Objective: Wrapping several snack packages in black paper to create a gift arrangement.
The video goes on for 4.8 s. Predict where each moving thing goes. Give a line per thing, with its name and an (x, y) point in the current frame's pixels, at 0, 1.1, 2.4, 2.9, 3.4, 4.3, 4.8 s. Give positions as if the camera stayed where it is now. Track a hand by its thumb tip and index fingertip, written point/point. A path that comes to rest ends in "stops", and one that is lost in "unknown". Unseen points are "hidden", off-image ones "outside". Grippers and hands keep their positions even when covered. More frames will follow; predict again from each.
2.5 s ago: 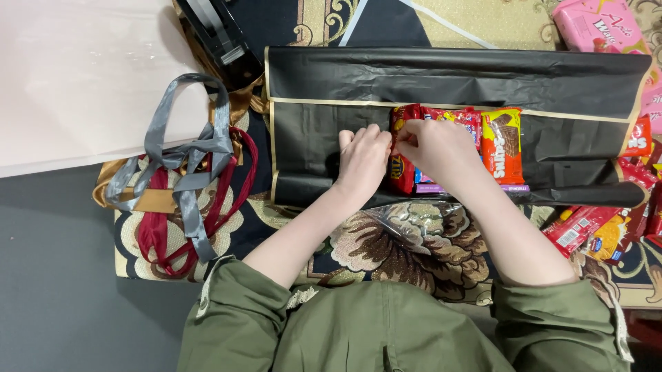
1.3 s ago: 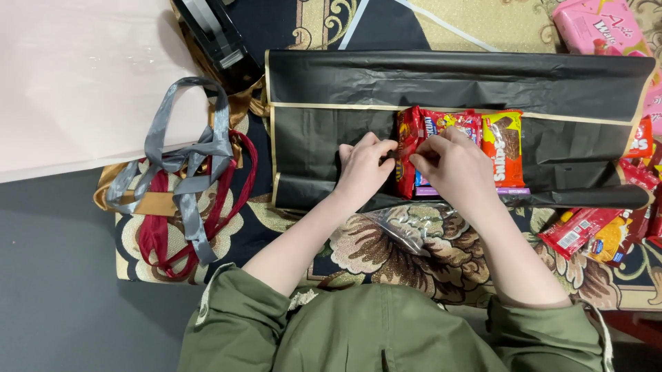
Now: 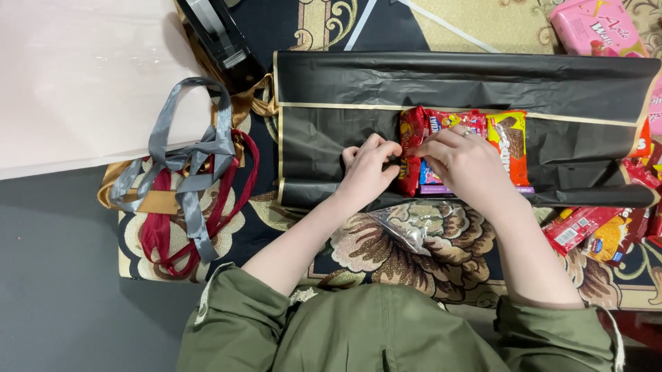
red Ritz cracker packet: (411, 151) (417, 152) (411, 148) (436, 145) (454, 151) (449, 141) (454, 150)
left hand: (397, 170)/(399, 156) (405, 171)/(398, 154) (383, 183)/(386, 118) (418, 151)/(424, 135) (432, 172)/(427, 161) (432, 151)/(435, 148) (421, 154)/(420, 154)
right hand: (426, 158)/(422, 157) (453, 169)/(445, 155) (409, 137)/(409, 135) (467, 124)/(469, 125) (461, 147)/(482, 133) (434, 164)/(470, 130) (443, 157)/(469, 130)

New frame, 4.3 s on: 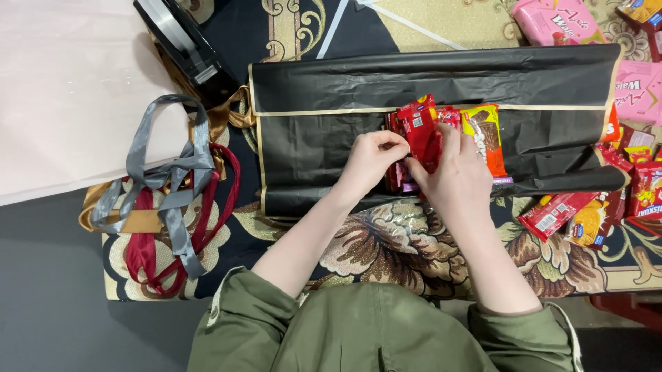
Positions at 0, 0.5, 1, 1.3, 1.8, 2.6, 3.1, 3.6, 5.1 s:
red Ritz cracker packet: (423, 139) (428, 148) (396, 146) (385, 150) (384, 148) (384, 152) (381, 157) (379, 149) (371, 150)
left hand: (408, 150)/(411, 147) (398, 154)/(397, 154) (385, 130)/(393, 137) (400, 136)/(394, 131) (396, 135)/(391, 126) (396, 125)/(390, 110) (391, 122)/(379, 119) (386, 106)/(375, 110) (369, 92)/(368, 91)
right hand: (411, 163)/(442, 128) (418, 155)/(441, 128) (403, 170)/(402, 142) (424, 135)/(420, 111) (405, 148)/(403, 114) (409, 146)/(403, 121) (398, 137)/(404, 134) (400, 137)/(405, 136) (391, 165)/(394, 151)

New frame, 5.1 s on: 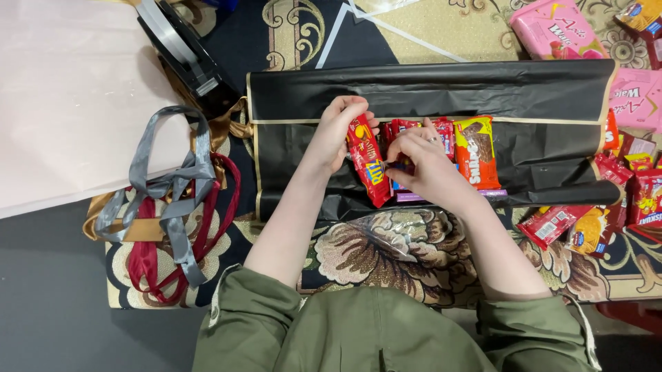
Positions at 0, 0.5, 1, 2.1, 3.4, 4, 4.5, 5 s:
red Ritz cracker packet: (368, 160) (370, 154) (392, 131) (297, 130) stops
left hand: (366, 102)/(366, 101) (346, 108)/(369, 130) (374, 163)/(374, 134) (378, 143)/(379, 143) (395, 166)/(395, 165) (389, 183)/(382, 184) (385, 178)/(383, 179) (385, 215)/(378, 211)
right hand: (389, 174)/(391, 160) (389, 167)/(394, 159) (388, 169)/(396, 161) (409, 143)/(388, 138) (421, 174)/(412, 170) (406, 183)/(404, 170) (493, 162)/(488, 151) (468, 203)/(472, 197)

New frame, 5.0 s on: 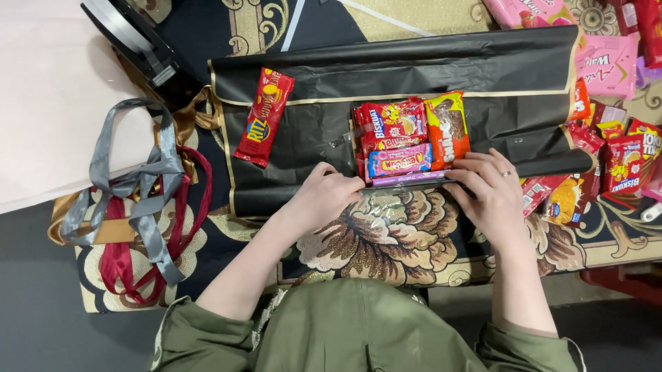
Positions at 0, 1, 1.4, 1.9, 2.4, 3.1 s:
red Ritz cracker packet: (264, 117) (258, 89) (319, 115) (606, 115) hidden hidden
black gold-edged wrapping paper: (396, 119) (389, 122) (389, 122) (389, 122) (384, 127) (402, 131)
left hand: (362, 199)/(354, 195) (267, 118)/(235, 91) (350, 121)/(361, 108) (328, 180)/(329, 188) (383, 210)/(381, 199) (395, 166)/(362, 144)
right hand: (443, 182)/(446, 175) (362, 131)/(354, 125) (361, 135)/(360, 101) (593, 140)/(617, 140) (430, 98)/(423, 88) (469, 139)/(444, 118)

